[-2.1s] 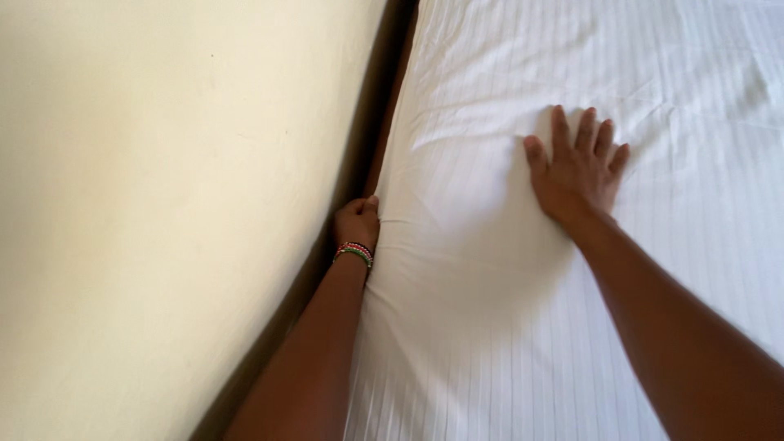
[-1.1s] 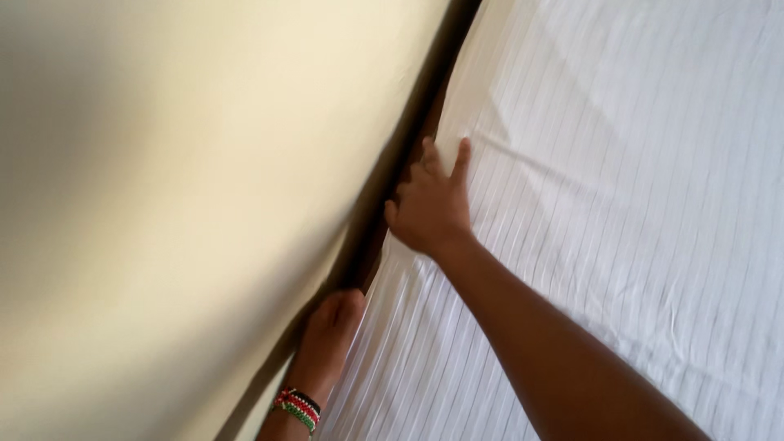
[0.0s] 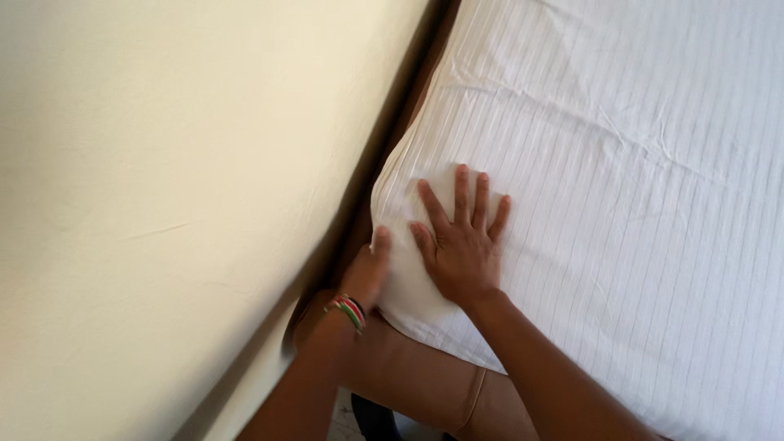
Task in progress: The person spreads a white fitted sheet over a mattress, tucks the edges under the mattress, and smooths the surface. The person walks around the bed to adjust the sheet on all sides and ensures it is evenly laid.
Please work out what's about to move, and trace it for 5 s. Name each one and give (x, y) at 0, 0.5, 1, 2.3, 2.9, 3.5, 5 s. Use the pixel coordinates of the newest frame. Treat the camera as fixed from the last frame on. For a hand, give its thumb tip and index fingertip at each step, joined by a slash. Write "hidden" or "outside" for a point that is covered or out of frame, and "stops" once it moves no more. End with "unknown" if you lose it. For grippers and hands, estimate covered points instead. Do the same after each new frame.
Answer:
white striped fitted sheet: (612, 172) outside outside outside outside outside (766, 259)
left hand: (382, 229)/(379, 252) (430, 306)/(405, 271) outside unknown
right hand: (413, 228)/(423, 185) (567, 339)/(571, 291) outside unknown

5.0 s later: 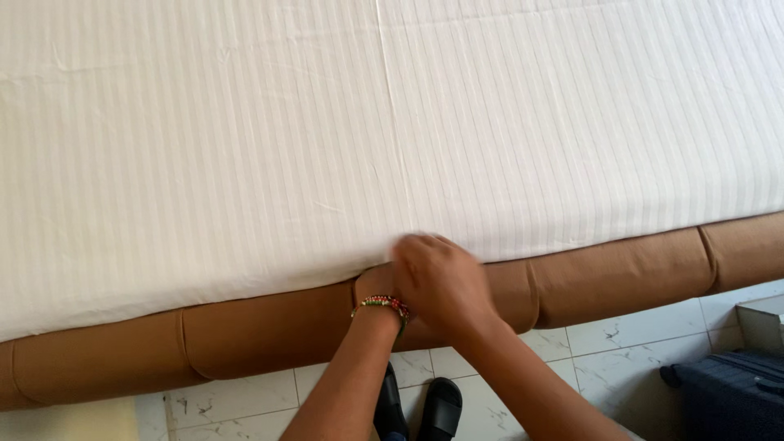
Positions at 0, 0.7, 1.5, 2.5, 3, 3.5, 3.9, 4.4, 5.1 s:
white striped fitted sheet: (380, 123) (221, 189) (319, 233) (359, 14) outside outside outside outside outside
left hand: (416, 273)/(413, 248) (178, 359)/(147, 311) (480, 342)/(474, 274) (525, 109)/(500, 52) (511, 86)/(499, 98) (533, 43)/(517, 6) (537, 11)/outside (340, 35)/(288, 24) outside
right hand: (401, 256)/(407, 249) (295, 315)/(325, 266) (578, 391)/(623, 346) (527, 239)/(521, 234) (411, 54)/(400, 25) outside outside (420, 54)/(408, 17) outside

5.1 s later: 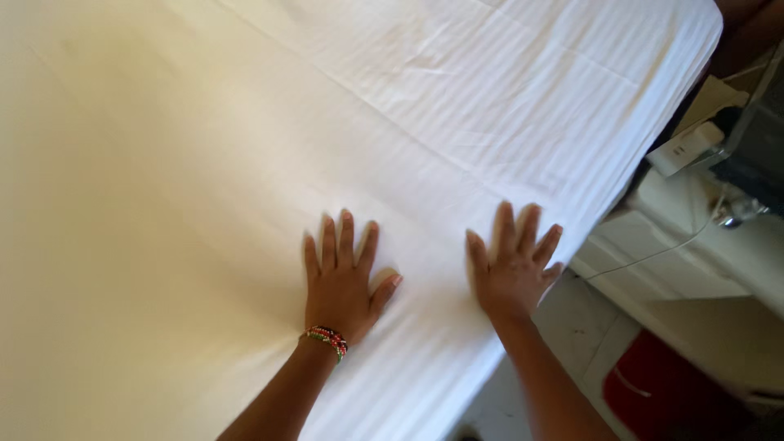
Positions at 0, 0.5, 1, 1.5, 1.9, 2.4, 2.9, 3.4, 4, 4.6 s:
white striped fitted sheet: (282, 178) (151, 213) (113, 164) (102, 144) (153, 148) (170, 128) (176, 86) (251, 104) (323, 130) (321, 128)
left hand: (395, 279)/(366, 226) (400, 338)/(394, 290) (27, 394)/outside (235, 227)/(210, 195) (144, 158)/(92, 141) (252, 76)/(212, 55) (300, 76)/(264, 46) (444, 85)/(415, 49) (523, 112)/(506, 68) (477, 199)/(485, 164)
right hand: (467, 241)/(506, 209) (420, 246)/(447, 213) (209, 292)/(186, 253) (269, 155)/(267, 119) (176, 116)/(166, 81) (264, 30)/(273, 0) (368, 10)/outside (477, 48)/(498, 23) (564, 77)/(566, 96) (541, 122)/(542, 127)

